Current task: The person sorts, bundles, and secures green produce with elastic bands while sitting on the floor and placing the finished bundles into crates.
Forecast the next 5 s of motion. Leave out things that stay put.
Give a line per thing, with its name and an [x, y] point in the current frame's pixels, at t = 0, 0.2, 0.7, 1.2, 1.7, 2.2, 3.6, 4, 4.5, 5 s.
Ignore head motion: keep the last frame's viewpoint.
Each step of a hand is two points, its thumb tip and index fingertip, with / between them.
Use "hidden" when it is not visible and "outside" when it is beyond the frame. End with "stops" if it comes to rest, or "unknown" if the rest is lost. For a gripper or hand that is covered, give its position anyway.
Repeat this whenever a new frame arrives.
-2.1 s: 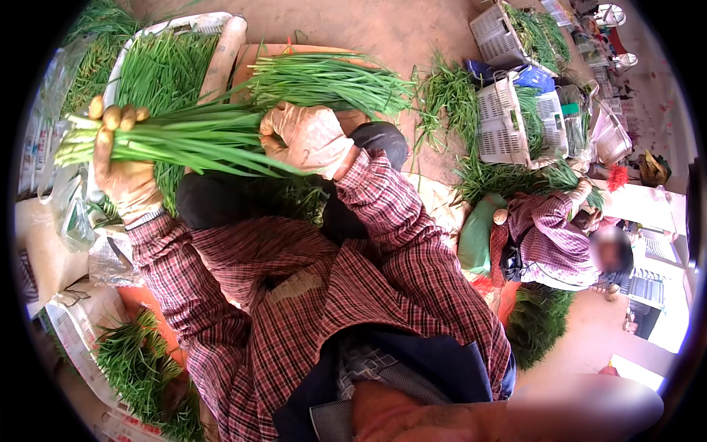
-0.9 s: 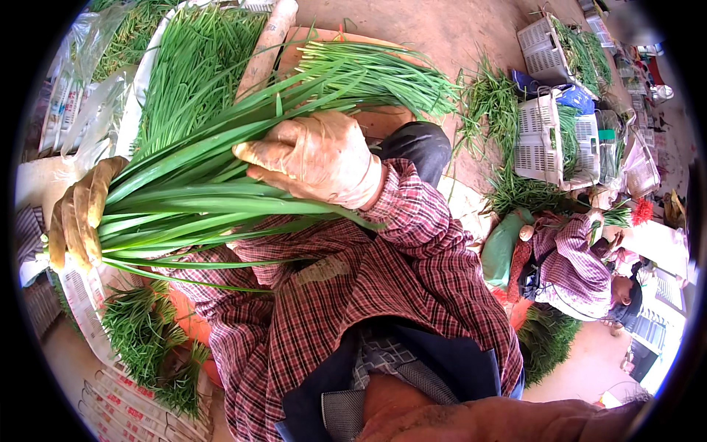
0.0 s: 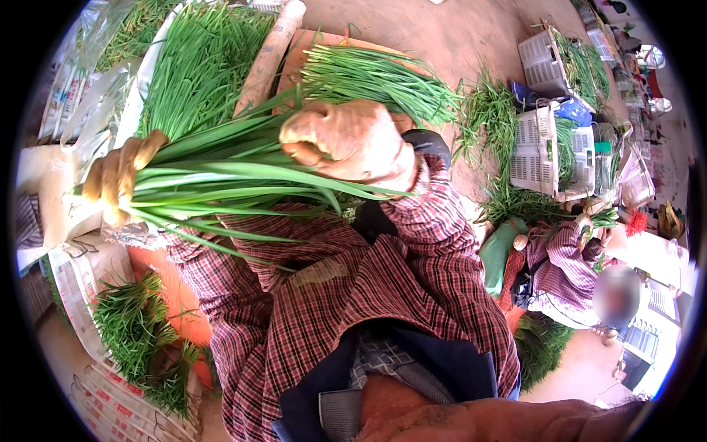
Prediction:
small handful of green chives: [210, 171] [222, 165] [262, 182] [240, 169] [302, 128] [354, 99] hidden hidden hidden hidden
large bundle of green chives: [378, 82] [378, 82] [378, 82] [378, 82] [378, 82] [371, 82] [364, 92] stops
left hand: [109, 219]/[91, 201] [140, 192]/[123, 167] [180, 188]/[175, 164] [171, 161]/[161, 134] [262, 105]/[254, 82] [333, 109]/[339, 114] [341, 153]/[336, 151] [334, 135]/[330, 140] [329, 106]/[331, 116] [332, 107]/[333, 111]
right hand: [295, 145]/[293, 137] [320, 118]/[328, 115] [353, 79]/[345, 76] [362, 153]/[357, 144] [292, 147]/[296, 87] [358, 109]/[347, 72] [345, 91]/[344, 81] [346, 68]/[348, 53] [337, 79]/[346, 72] [343, 108]/[347, 65]

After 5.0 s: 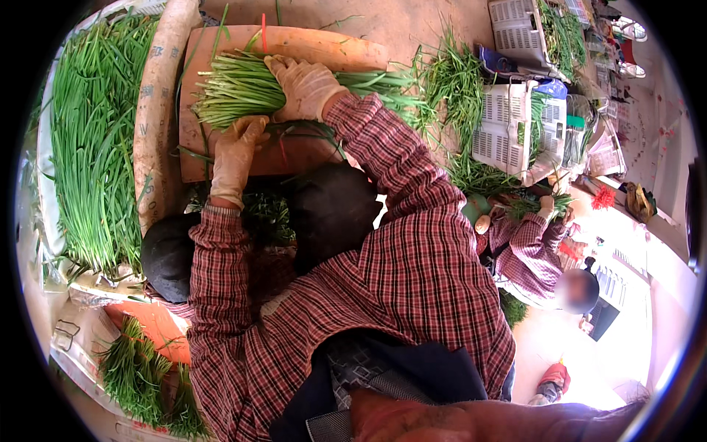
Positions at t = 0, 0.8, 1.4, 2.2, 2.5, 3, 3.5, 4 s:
red plastic tie: [265, 42] [265, 42] [265, 42] [266, 101] [291, 127] [272, 126] [273, 123] [289, 123]
left hand: [259, 120]/[262, 119] [270, 184]/[264, 178] [264, 157]/[266, 150] [258, 110]/[256, 102] [282, 134]/[282, 126] [259, 134]/[260, 125] [264, 129]/[264, 121] [274, 128]/[274, 120]
right hand: [275, 115]/[274, 55] [272, 110]/[272, 52] [262, 118]/[260, 60] [269, 42]/[282, 45] [272, 55]/[283, 52] [271, 56]/[277, 52] [272, 50]/[286, 50] [266, 47]/[274, 47]

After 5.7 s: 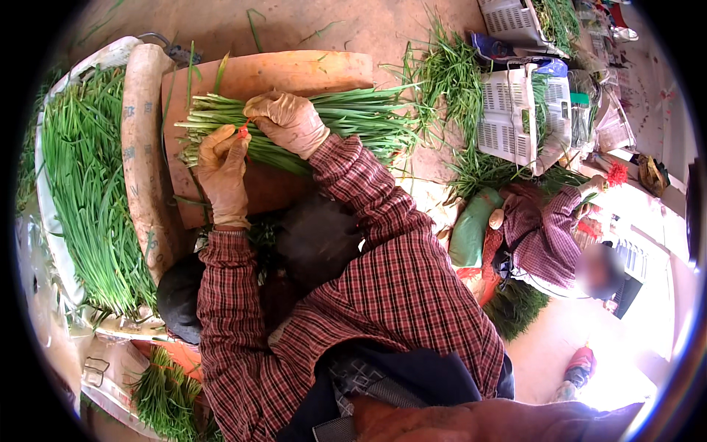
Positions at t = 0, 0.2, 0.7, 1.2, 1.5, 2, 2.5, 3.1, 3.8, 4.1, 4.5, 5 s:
large bundle of green chives: [293, 127] [294, 130] [293, 135] [295, 135] [306, 107] [301, 87] [306, 102] [252, 83] [150, 140] [168, 101] [250, 115] [251, 105]
red plastic tie: [243, 130] [247, 128] [246, 130] [256, 123] [262, 118] [261, 120] [240, 139] [214, 167] [226, 156] [230, 152] [236, 147] [236, 142]
left hand: [240, 139]/[229, 127] [244, 135]/[233, 126] [247, 129]/[239, 126] [251, 111]/[245, 98] [238, 113]/[234, 102] [251, 162]/[230, 105] [259, 144]/[247, 118] [250, 166]/[239, 137] [226, 177]/[214, 156] [236, 170]/[224, 146] [265, 163]/[248, 144] [255, 166]/[221, 138]
right hand: [256, 120]/[250, 115] [258, 125]/[249, 120] [258, 132]/[238, 124] [263, 116]/[262, 111] [261, 86]/[265, 81] [274, 155]/[272, 151] [239, 160]/[234, 153] [258, 159]/[250, 118] [254, 189]/[242, 131] [254, 182]/[239, 128] [271, 134]/[250, 135] [255, 166]/[250, 139]

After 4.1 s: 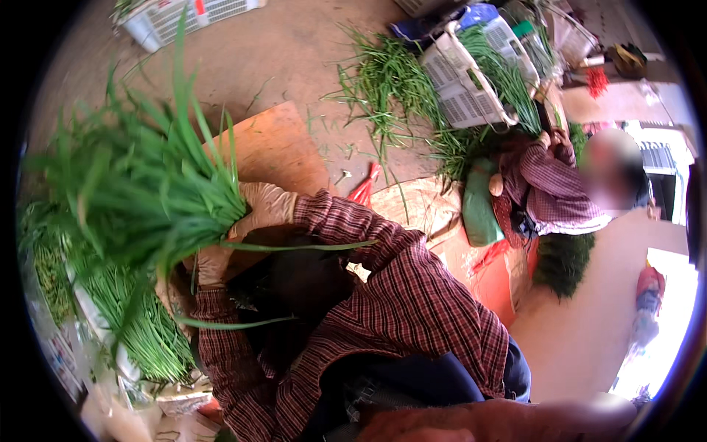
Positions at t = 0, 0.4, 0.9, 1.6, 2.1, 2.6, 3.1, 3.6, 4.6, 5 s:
large bundle of green chives: [160, 199] [224, 190] [221, 181] [234, 173] [232, 171] [176, 207] [156, 246] [175, 243] [199, 231] [205, 225]
red plastic tie: [217, 223] [221, 218] [219, 214] [230, 219] [207, 252] [231, 268] [230, 294] [243, 297] [255, 293] [260, 294]
left hand: [234, 234]/[218, 218] [244, 222]/[232, 211] [241, 227]/[210, 213] [251, 221]/[209, 200] [240, 217]/[217, 206] [206, 247]/[197, 226] [195, 284]/[179, 257] [213, 284]/[199, 264] [215, 271]/[208, 250] [228, 268]/[214, 248]
right hand: [232, 241]/[211, 204] [239, 199]/[231, 204] [237, 227]/[226, 208] [243, 232]/[241, 231] [216, 250]/[217, 245] [246, 258]/[249, 227] [248, 270]/[234, 237] [226, 193]/[210, 194] [239, 281]/[221, 268] [188, 260]/[168, 239]

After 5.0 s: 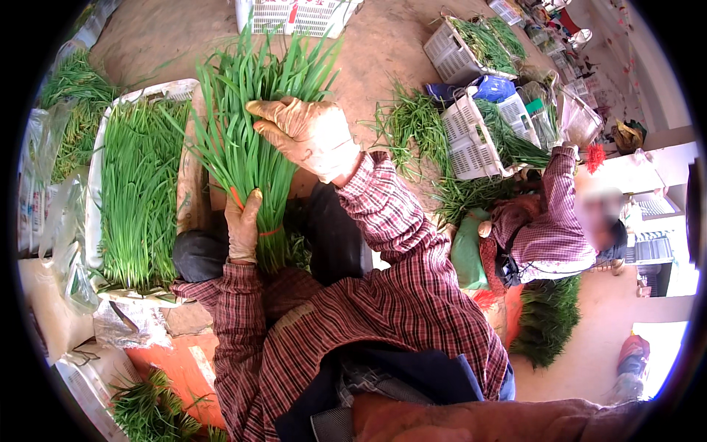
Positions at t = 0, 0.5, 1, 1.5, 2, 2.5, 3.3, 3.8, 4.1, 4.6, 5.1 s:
large bundle of green chives: [254, 149] [263, 157] [261, 156] [269, 156] [270, 160] [275, 158] [290, 162] [279, 166] [277, 166] [287, 164] [260, 152]
left hand: [254, 192]/[248, 175] [265, 193]/[254, 176] [265, 193]/[256, 177] [269, 191]/[262, 176] [267, 192]/[261, 178] [272, 191]/[265, 176] [277, 194]/[270, 179] [275, 196]/[267, 181] [276, 195]/[265, 179] [278, 196]/[269, 183] [257, 197]/[248, 180]
right hand: [262, 127]/[258, 105] [279, 130]/[272, 106] [286, 124]/[293, 112] [275, 132]/[275, 113] [270, 148]/[264, 131] [287, 117]/[286, 107] [252, 178]/[246, 163] [270, 159]/[270, 151] [280, 135]/[274, 115] [261, 149]/[262, 139] [307, 174]/[307, 166]

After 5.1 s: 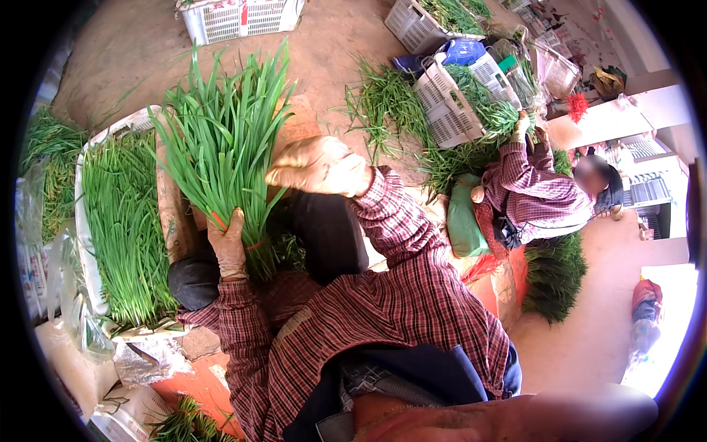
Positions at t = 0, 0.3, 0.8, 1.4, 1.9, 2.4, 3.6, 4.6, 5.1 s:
large bundle of green chives: [230, 166] [229, 172] [228, 174] [220, 175] [231, 172] [235, 177] [219, 176] [221, 178] [227, 192]
red plastic tie: [252, 246] [253, 249] [253, 250] [251, 249] [254, 250] [257, 252] [256, 240] [245, 213] [258, 223]
left hand: [237, 211]/[224, 197] [237, 218]/[224, 205] [235, 221]/[223, 208] [231, 218]/[220, 207] [236, 218]/[226, 207] [245, 220]/[231, 207] [235, 205]/[222, 197] [210, 193]/[203, 177] [205, 210]/[224, 192]
right hand: [276, 180]/[275, 171] [300, 104]/[294, 102] [300, 101]/[288, 105] [291, 108]/[277, 105] [309, 79]/[294, 81] [243, 96]/[242, 94] [213, 156]/[211, 139] [248, 221]/[245, 196] [271, 216]/[244, 226]

